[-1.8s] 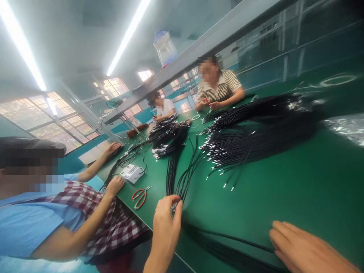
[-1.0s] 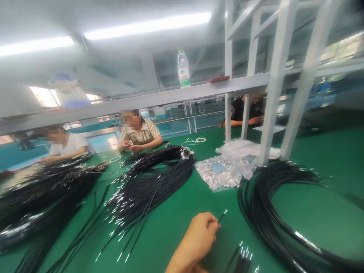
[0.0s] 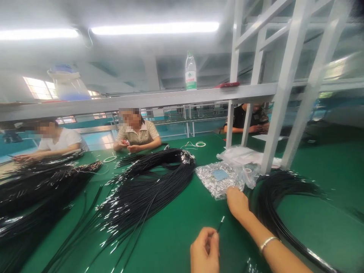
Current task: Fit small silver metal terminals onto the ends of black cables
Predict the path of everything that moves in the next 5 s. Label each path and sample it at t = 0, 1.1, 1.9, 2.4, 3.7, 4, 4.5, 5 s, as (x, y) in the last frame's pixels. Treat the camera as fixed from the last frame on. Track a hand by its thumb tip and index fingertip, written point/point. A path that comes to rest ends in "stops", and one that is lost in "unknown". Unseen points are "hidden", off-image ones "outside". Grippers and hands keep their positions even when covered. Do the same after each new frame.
black cable with silver tip: (220, 227) (224, 233) (219, 243) (232, 242) (227, 234) (221, 229) (204, 219) (224, 232)
small silver metal terminal: hidden (232, 224) (226, 239) hidden hidden hidden hidden hidden
small silver metal terminal: hidden hidden hidden hidden (228, 213) (230, 220) stops
left hand: (217, 231)/(219, 239) (221, 236)/(223, 246) (223, 243)/(226, 247) (224, 246)/(234, 252) (221, 240)/(229, 251) (217, 234)/(224, 244) (205, 227)/(210, 233) (222, 238)/(229, 250)
right hand: (230, 195)/(231, 195) (232, 219)/(229, 222) (226, 236)/(223, 233) (231, 235)/(235, 240) (231, 208)/(230, 211) (233, 222)/(231, 222) (224, 255)/(217, 255) (232, 216)/(229, 218)

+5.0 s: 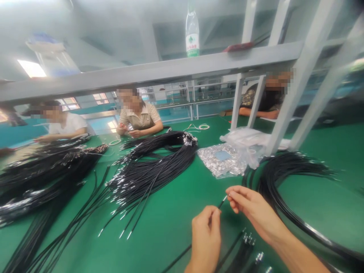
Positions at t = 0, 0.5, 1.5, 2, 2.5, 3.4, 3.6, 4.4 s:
black cable with silver tip: (220, 206) (224, 210) (233, 217) (164, 259) (184, 246) (202, 234) (226, 219) (226, 211)
small silver metal terminal: (227, 196) (218, 217) (227, 220) (157, 264) (165, 265) hidden hidden hidden
left hand: (218, 210)/(224, 220) (221, 216)/(227, 218) (226, 223)/(232, 223) outside/(165, 261) outside/(168, 253) (179, 260)/(188, 247) (213, 230)/(219, 227) (221, 217)/(225, 228)
right hand: (229, 192)/(226, 193) (226, 201)/(225, 202) (233, 208)/(248, 224) unknown

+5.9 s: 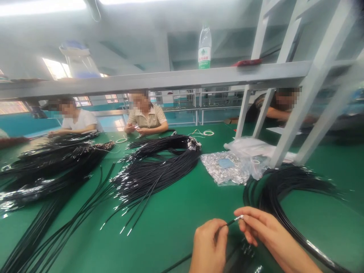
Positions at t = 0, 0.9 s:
black cable with silver tip: (230, 223) (233, 231)
small silver metal terminal: (241, 217) (240, 228)
left hand: (224, 226)/(231, 231) (226, 238)/(234, 241)
right hand: (241, 215)/(235, 217) (236, 224)/(235, 229)

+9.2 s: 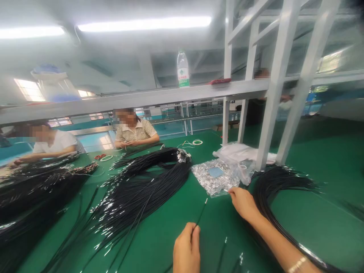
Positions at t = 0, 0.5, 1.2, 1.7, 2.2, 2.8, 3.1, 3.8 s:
black cable with silver tip: (200, 215) (205, 218) (213, 225) (214, 226) (213, 234) (216, 226) (214, 223) (216, 226)
small silver metal terminal: hidden hidden (221, 213) (222, 216) (216, 231) hidden hidden hidden
left hand: (196, 226)/(201, 234) (200, 228)/(206, 227) (205, 234)/(212, 234) (205, 235)/(212, 236) (205, 239)/(213, 239) (207, 236)/(214, 228) (206, 232)/(214, 233) (208, 233)/(215, 235)
right hand: (234, 193)/(229, 194) (228, 192)/(225, 192) (220, 209)/(219, 213) (221, 210)/(221, 216) (212, 225)/(213, 220) (218, 193)/(215, 194) (217, 194)/(215, 196) (225, 209)/(225, 210)

